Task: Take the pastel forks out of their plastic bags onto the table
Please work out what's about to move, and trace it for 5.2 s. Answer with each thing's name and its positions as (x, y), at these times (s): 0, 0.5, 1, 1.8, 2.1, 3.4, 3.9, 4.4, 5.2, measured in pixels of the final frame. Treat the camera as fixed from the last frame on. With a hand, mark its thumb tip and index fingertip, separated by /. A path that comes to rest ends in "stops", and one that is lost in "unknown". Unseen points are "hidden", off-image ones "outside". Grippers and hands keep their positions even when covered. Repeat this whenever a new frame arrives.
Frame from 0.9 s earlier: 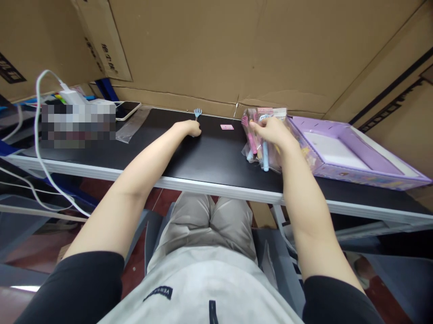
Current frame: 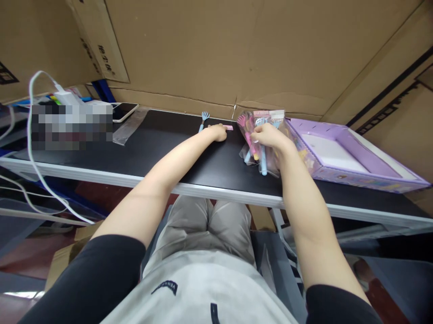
pink fork: (248, 137) (249, 137) (232, 123) (205, 127) (207, 135) (215, 146) (207, 113) (194, 95) (186, 104)
clear plastic bag: (249, 138) (249, 138) (233, 125) (207, 126) (209, 133) (215, 147) (207, 106) (189, 86) (170, 94)
small purple label card: hidden hidden hidden (246, 99) (245, 104) (228, 113) (196, 63) (165, 49) (138, 66)
left hand: (225, 134)/(227, 129) (251, 121)/(245, 128) (237, 119)/(236, 116) (213, 130)/(211, 123) (217, 135)/(214, 129) (226, 131)/(218, 119) (205, 85)/(197, 76) (181, 78)/(176, 67) (148, 77)/(144, 71)
right hand: (253, 137)/(256, 141) (250, 132)/(255, 140) (252, 134)/(253, 142) (244, 107)/(246, 104) (246, 113)/(246, 105) (237, 123)/(236, 113) (218, 141)/(222, 137) (205, 129)/(213, 134) (207, 122)/(217, 128)

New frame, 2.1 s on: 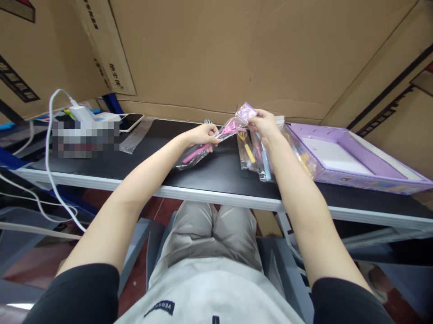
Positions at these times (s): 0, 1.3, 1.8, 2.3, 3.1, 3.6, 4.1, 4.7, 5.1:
pink fork: (211, 142) (218, 153) (211, 122) (198, 106) (191, 114) (201, 135) (198, 130) (201, 123) (201, 123)
clear plastic bag: (213, 140) (218, 154) (210, 116) (194, 99) (175, 106) (149, 101) (179, 134) (190, 145) (201, 153)
small purple label card: (246, 112) (230, 121) (199, 77) (171, 66) (146, 82) (113, 74) (158, 88) (205, 103) (221, 116)
left hand: (220, 142)/(217, 137) (228, 138)/(220, 126) (208, 96)/(200, 88) (186, 91)/(181, 81) (155, 91)/(151, 85) (120, 82)/(119, 77) (172, 105)/(174, 106) (202, 116)/(199, 108) (219, 133)/(217, 123)
right hand: (247, 121)/(247, 113) (239, 130)/(238, 121) (221, 148)/(225, 144) (209, 137)/(216, 141) (211, 130)/(220, 136) (213, 135)/(216, 142) (194, 138)/(195, 139) (209, 117)/(205, 122) (222, 108)/(220, 120)

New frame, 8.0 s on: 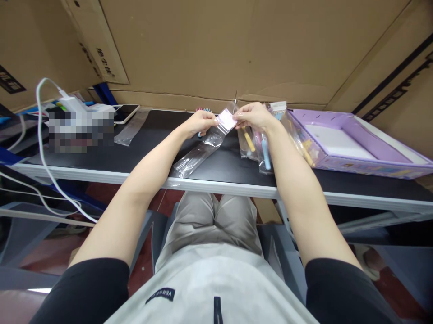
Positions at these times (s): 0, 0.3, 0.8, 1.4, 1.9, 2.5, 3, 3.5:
clear plastic bag: (203, 148) (203, 146) (201, 141) (192, 140) (192, 140) (193, 140) stops
small purple label card: (227, 120) (232, 113) (242, 101) (231, 115) (224, 120) (226, 121) (229, 119) (232, 120)
left hand: (220, 125)/(214, 126) (217, 124)/(211, 125) (211, 113)/(207, 118) (196, 107)/(195, 109) (196, 108)/(195, 110) (196, 109)/(196, 111) (198, 108)/(196, 112) (204, 107)/(202, 110)
right hand: (228, 117)/(234, 119) (235, 110)/(239, 112) (246, 101)/(247, 102) (231, 112)/(229, 113) (230, 121)/(225, 120) (228, 125)/(230, 122) (236, 120)/(234, 120) (211, 98)/(215, 103)

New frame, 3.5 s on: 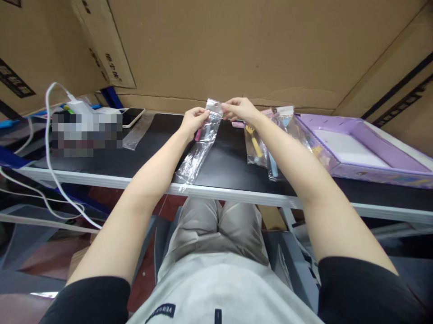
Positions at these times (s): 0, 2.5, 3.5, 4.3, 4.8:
clear plastic bag: (201, 144) hidden (147, 121) (138, 130) (138, 130)
light blue fork: (272, 160) (269, 148) (269, 150) (268, 149) (274, 142)
clear bag with pink header: (272, 155) (270, 146) (271, 146) (269, 144) (275, 137)
right hand: (218, 103)/(221, 108) (268, 114)/(268, 110) (273, 114)/(272, 112) (264, 141)/(268, 135) (264, 127)/(272, 128)

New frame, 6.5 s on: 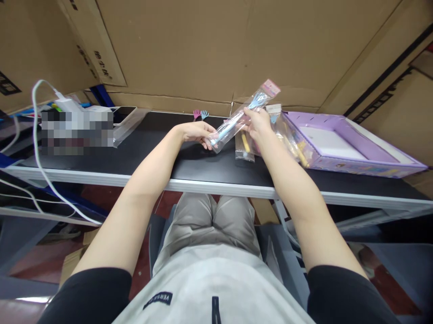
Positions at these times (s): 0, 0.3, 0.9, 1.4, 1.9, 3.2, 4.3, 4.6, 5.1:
light blue fork: (237, 120) (237, 121) (238, 122) (235, 123) (233, 121) (233, 113) (233, 115) (233, 115) (225, 109)
clear bag with pink header: (242, 117) (242, 117) (248, 113) (254, 109) (254, 108) (256, 100) (263, 104) (273, 99) (290, 99)
left hand: (222, 140)/(218, 141) (219, 146)/(218, 145) (221, 144)/(219, 142) (219, 142)/(219, 139) (225, 129)/(223, 134) (226, 120)/(219, 126) (223, 125)/(215, 128) (222, 127)/(212, 126) (211, 120)/(205, 122)
right hand: (240, 105)/(246, 106) (238, 107)/(245, 107) (248, 105)/(250, 102) (256, 102)/(257, 99) (259, 95)/(256, 100) (262, 95)/(257, 101) (281, 97)/(277, 97) (290, 99)/(286, 97) (303, 106)/(305, 101)

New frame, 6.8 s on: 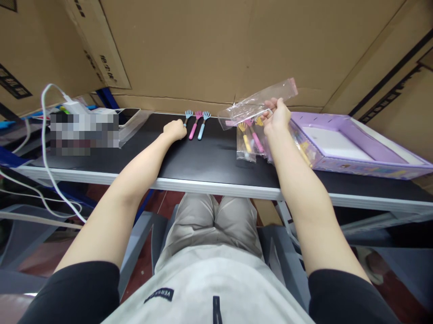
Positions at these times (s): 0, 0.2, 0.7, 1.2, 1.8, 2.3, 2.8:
clear bag with pink header: (259, 103) (255, 105) (233, 121) (219, 122) (208, 133) (217, 147) (221, 150)
left hand: (183, 127)/(180, 126) (185, 127)/(182, 127) (187, 127)/(185, 128) (199, 104)/(202, 117) (213, 133)/(210, 136) (226, 117)/(223, 122) (222, 120)/(220, 121)
right hand: (283, 91)/(270, 97) (279, 95)/(267, 100) (254, 94)/(248, 101) (229, 106)/(229, 110) (231, 105)/(232, 109) (225, 117)/(228, 118) (231, 118)/(233, 119)

